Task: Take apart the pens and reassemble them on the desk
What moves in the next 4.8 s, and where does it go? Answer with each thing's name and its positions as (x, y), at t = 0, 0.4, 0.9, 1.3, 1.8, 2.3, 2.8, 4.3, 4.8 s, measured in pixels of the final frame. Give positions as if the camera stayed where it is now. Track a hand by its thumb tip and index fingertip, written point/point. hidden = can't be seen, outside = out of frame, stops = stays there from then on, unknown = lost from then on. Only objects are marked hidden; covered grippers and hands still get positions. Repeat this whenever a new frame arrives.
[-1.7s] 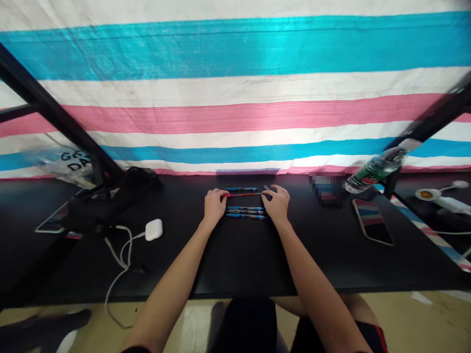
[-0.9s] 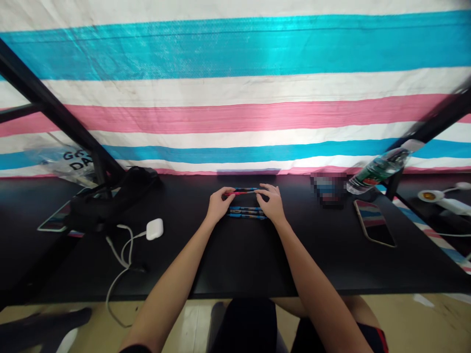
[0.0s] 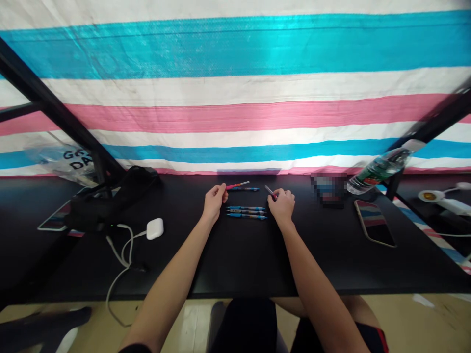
clear pen barrel with red clip: (270, 191) (264, 186) (256, 190) (252, 189) stops
right hand: (272, 194)/(273, 194) (270, 187)/(264, 190) (264, 189)/(258, 193) (262, 188)/(258, 187) stops

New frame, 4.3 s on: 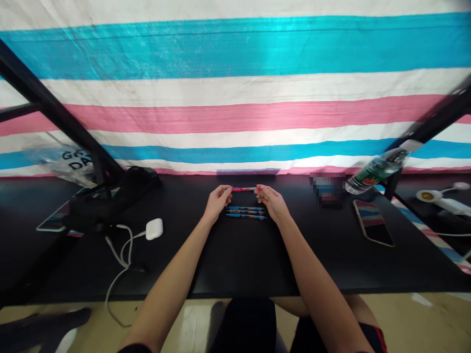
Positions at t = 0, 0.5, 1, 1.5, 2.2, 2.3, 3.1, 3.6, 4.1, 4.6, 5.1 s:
left hand: (233, 188)/(233, 191) (234, 188)/(233, 194) (235, 189)/(233, 195) (236, 191)/(234, 194) (234, 191)/(233, 189) (234, 192)/(233, 189) (228, 195)/(230, 195) (227, 195)/(229, 195) (225, 196)/(228, 195) (223, 195)/(227, 194) (224, 204)/(226, 206)
right hand: (263, 187)/(258, 186) (263, 187)/(258, 187) (263, 187)/(258, 187) (263, 187)/(258, 187) (267, 185)/(260, 184) (266, 186)/(260, 185) (262, 193)/(258, 194) (261, 196)/(256, 194) (258, 197)/(255, 191) (260, 196)/(257, 195) (266, 206)/(261, 207)

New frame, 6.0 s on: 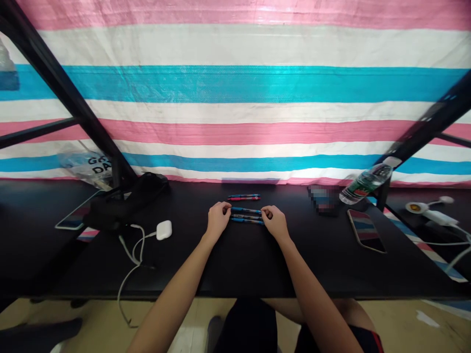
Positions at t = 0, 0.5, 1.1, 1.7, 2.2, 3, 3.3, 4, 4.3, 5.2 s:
blue pen (grip section): (237, 209) (239, 205) (240, 204) (237, 206) (240, 203) (234, 200) (231, 201) (231, 202) (230, 202) (232, 198)
clear pen barrel with blue clip: (255, 211) (255, 210) (258, 206) (255, 207) (257, 204) (264, 202) (273, 202) stops
left hand: (229, 209)/(232, 208) (232, 203)/(232, 204) (234, 200)/(231, 209) (232, 199)/(228, 213) (236, 202)/(236, 207) (230, 197)/(229, 204) (228, 198)/(227, 200) (226, 200)/(226, 201) (224, 201)/(225, 202) (234, 203)/(232, 196)
right hand: (264, 213)/(261, 213) (262, 211)/(258, 212) (265, 205)/(263, 212) (261, 207)/(259, 211) (264, 205)/(260, 208) (274, 202)/(271, 208) (283, 201)/(279, 208) (277, 202)/(275, 206) (275, 203)/(275, 203) (273, 203)/(270, 199)

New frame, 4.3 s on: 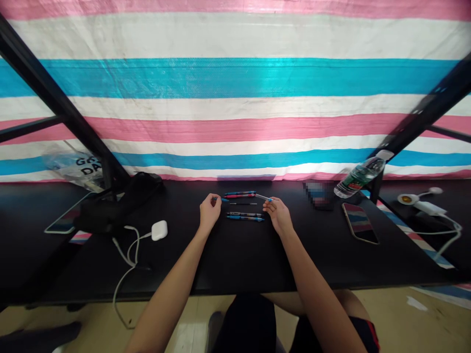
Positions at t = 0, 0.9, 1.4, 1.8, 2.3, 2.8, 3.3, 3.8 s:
left hand: (220, 199)/(221, 200) (230, 200)/(228, 194) (226, 198)/(227, 195) (221, 203)/(225, 198) (217, 205)/(224, 202) (222, 205)/(228, 203) (229, 203)/(233, 202) (229, 200)/(232, 199)
right hand: (271, 199)/(271, 199) (269, 199)/(266, 196) (268, 200)/(267, 200) (268, 208)/(268, 209) (264, 207)/(259, 203) (259, 208)/(253, 204) (260, 206)/(254, 200) (262, 206)/(255, 201)

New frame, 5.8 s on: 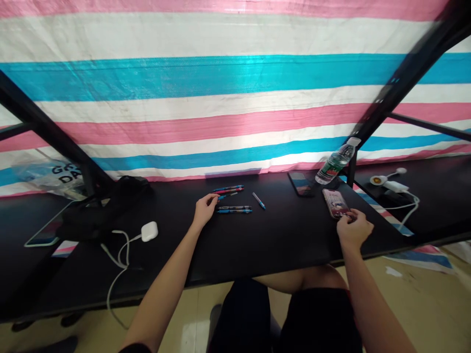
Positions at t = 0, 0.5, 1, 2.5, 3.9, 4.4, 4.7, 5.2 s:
clear pen barrel with blue clip: (259, 200) (259, 200) (259, 200) (259, 200) (256, 196) (254, 189) (249, 188) (245, 192)
thin dark pen refill: (231, 194) (226, 190) (224, 185) (224, 184) (228, 189) (229, 188) (230, 190) (233, 194)
right hand: (348, 220)/(350, 209) (347, 219)/(347, 210) (347, 219)/(346, 211) (346, 218)/(341, 209) (257, 199)/(261, 201) (255, 189)/(252, 192) (253, 190)/(249, 193) (250, 193)/(246, 194)

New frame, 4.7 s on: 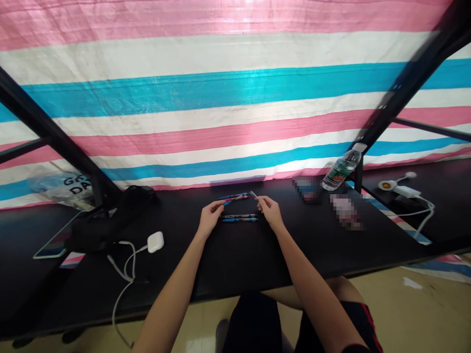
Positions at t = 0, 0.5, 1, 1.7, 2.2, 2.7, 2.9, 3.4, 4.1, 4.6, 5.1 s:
clear pen barrel with blue clip: (255, 196) (251, 200) (247, 201) (244, 204) (246, 203) stops

